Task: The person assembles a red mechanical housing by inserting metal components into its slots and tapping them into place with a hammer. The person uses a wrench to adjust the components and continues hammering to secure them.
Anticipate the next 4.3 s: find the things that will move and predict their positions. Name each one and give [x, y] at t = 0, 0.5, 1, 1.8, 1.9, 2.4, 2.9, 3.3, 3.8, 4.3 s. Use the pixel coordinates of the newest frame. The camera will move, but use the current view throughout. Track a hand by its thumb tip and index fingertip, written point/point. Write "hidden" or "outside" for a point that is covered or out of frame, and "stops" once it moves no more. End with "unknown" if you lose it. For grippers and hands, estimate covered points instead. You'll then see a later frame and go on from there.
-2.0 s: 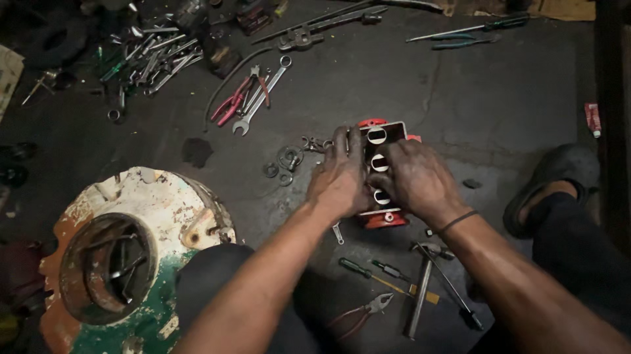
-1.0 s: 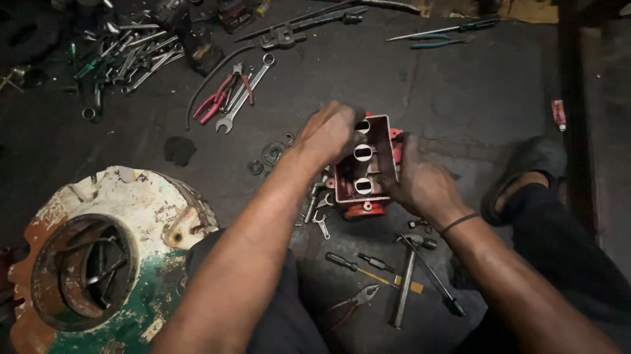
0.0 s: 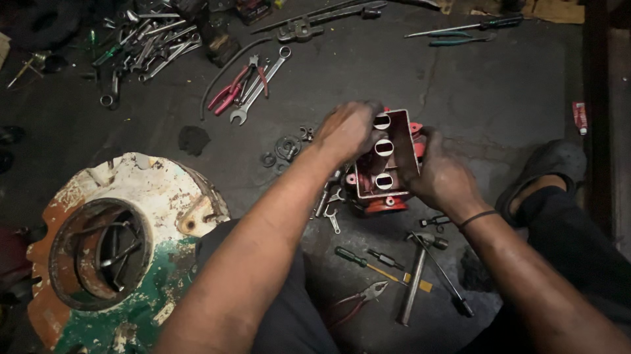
silver connecting rod: [333, 221] [333, 221] [333, 221] [333, 221] [333, 221] [400, 200] [541, 155] [478, 157] [450, 158] [430, 129]
left hand: [384, 135]/[378, 113] [373, 129]/[386, 104] [356, 162]/[357, 131] [351, 151]/[345, 116] [343, 148]/[336, 112] [346, 151]/[335, 113] [394, 181]/[399, 160] [406, 169]/[416, 144] [393, 109]/[389, 95] [360, 123]/[363, 122]
right hand: [398, 156]/[431, 131] [403, 176]/[424, 132] [440, 161]/[449, 146] [342, 242]/[338, 227] [341, 243]/[339, 233] [364, 241]/[358, 230] [546, 182]/[530, 155] [470, 189]/[464, 161] [439, 172]/[434, 149] [427, 143]/[431, 136]

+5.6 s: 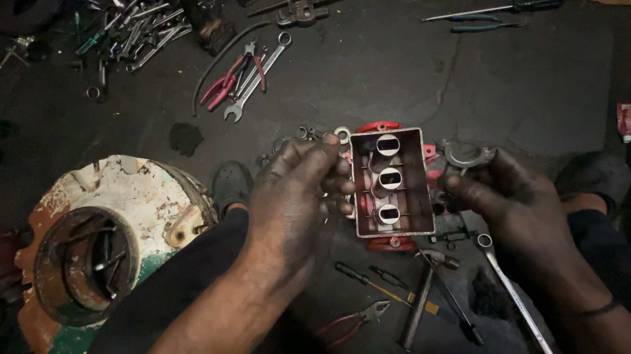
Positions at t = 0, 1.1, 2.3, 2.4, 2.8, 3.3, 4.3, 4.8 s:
red mechanical housing: [390, 184] [390, 184] [390, 184] [390, 184] [390, 184] [415, 185] [516, 181] [409, 172]
silver connecting rod: [461, 167] [415, 175] [389, 148] [389, 147] [385, 148] [358, 101] [294, 80] [354, 100]
left hand: [333, 142]/[333, 153] [356, 166]/[358, 155] [386, 158]/[382, 137] [385, 160]/[380, 139] [382, 161]/[375, 146] [348, 94]/[340, 87] [261, 74]/[273, 82] [330, 97]/[334, 92]
right hand: [457, 182]/[452, 167] [424, 190]/[407, 186] [455, 168]/[443, 163] [458, 165]/[445, 159] [422, 174]/[450, 154] [429, 199]/[438, 195] [447, 177]/[417, 144] [429, 181]/[426, 174]

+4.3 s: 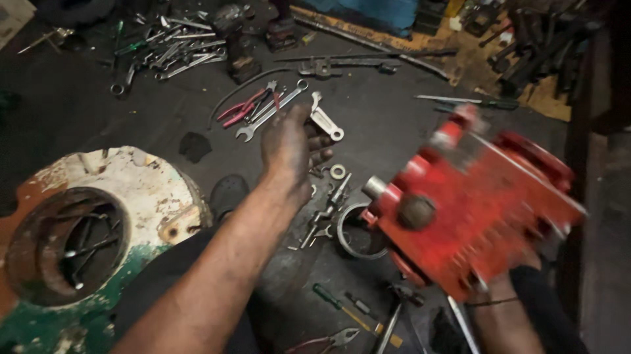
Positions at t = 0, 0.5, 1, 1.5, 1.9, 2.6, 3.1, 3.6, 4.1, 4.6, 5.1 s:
red mechanical housing: [473, 205] [393, 205] [390, 206] [399, 196] stops
silver connecting rod: [321, 117] [363, 141] [391, 195] [394, 160] [286, 147] [285, 184] [371, 179] [404, 166] [403, 171] stops
small metal pin: [293, 248] [293, 248] [293, 248] [293, 248] [293, 248] hidden hidden [434, 185] [415, 189] [409, 192] [404, 195]
left hand: [306, 107]/[310, 115] [349, 133]/[351, 131] [399, 189]/[389, 180] [387, 169]/[383, 153] [274, 148]/[276, 135] [261, 191]/[266, 171] [366, 187]/[361, 168] [395, 173]/[395, 159] [398, 177]/[398, 161] [402, 178]/[403, 163] [402, 178]/[405, 164]
right hand: [429, 198]/[408, 176] [408, 215]/[405, 210] [405, 219]/[402, 215] [403, 226]/[416, 223] [310, 272]/[311, 267] [284, 282]/[280, 271] [431, 225]/[421, 215] [448, 193]/[446, 184] [419, 205]/[421, 199] [404, 209]/[414, 202] [395, 207]/[405, 204]

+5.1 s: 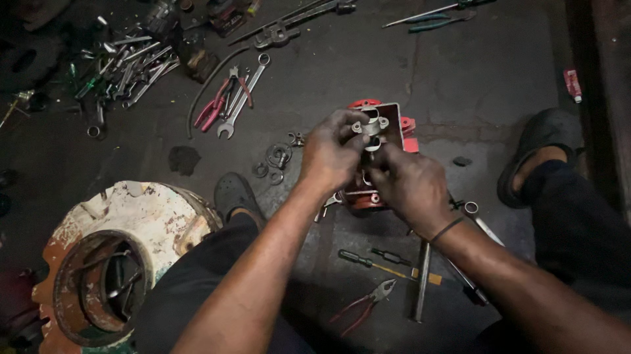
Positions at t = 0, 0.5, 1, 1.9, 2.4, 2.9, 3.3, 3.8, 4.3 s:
small metal pin: [379, 153] [372, 158] [369, 162] [372, 157] [371, 157] [375, 156] [376, 158] [378, 156] hidden
right hand: [370, 169]/[379, 162] [366, 173]/[377, 163] [367, 179]/[382, 131] [372, 170]/[377, 165] [364, 171]/[377, 156] [363, 171]/[392, 155] [366, 173]/[387, 152] stops

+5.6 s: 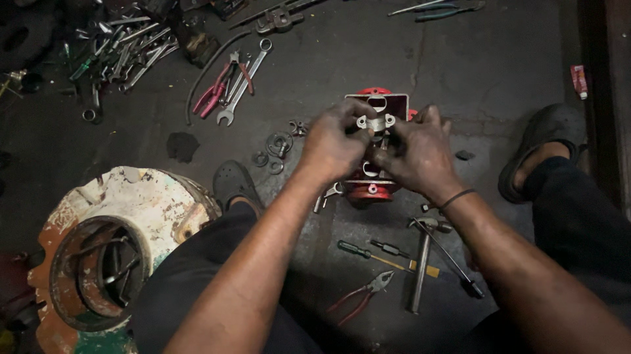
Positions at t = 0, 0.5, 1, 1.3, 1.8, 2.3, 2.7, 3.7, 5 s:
silver connecting rod: [376, 126] [377, 128] [366, 127] [379, 127] [371, 128] [375, 126] [380, 127] [389, 119] [393, 119]
steel claw hammer: [421, 263] [421, 263] [421, 263] [421, 263] [421, 263] [421, 263] [424, 268] [431, 193] [446, 178]
left hand: [372, 132]/[372, 112] [373, 134]/[372, 114] [363, 130]/[363, 114] [372, 134]/[373, 113] [364, 139]/[364, 117] [365, 136]/[371, 111] [371, 136]/[373, 116] [387, 111]/[385, 108] [390, 111]/[384, 109]
right hand: [375, 159]/[386, 138] [376, 162]/[388, 133] [377, 156]/[380, 121] [379, 152]/[381, 127] [379, 161]/[386, 131] [422, 250]/[432, 257] [409, 245]/[410, 259] [437, 197]/[447, 172] [449, 186]/[452, 163]

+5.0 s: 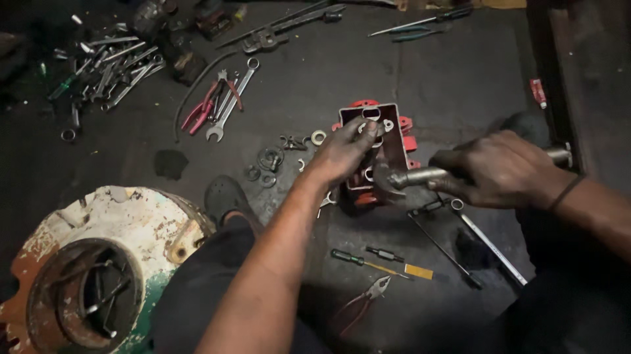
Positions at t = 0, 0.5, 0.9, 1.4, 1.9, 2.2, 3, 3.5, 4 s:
steel claw hammer: [449, 171] [444, 167] [439, 176] [480, 185] [423, 164] [434, 146] [433, 144] [421, 152] [423, 151]
left hand: [375, 122]/[367, 121] [376, 123]/[374, 125] [377, 125]/[374, 125] [378, 142]/[368, 118] [375, 138]/[369, 119] stops
right hand: [434, 186]/[433, 166] [428, 181]/[423, 161] [437, 184]/[438, 160] [454, 170]/[451, 183] [415, 171]/[426, 141] [436, 154]/[442, 132] [434, 154]/[434, 133] [423, 146]/[424, 127] [427, 155]/[438, 134]

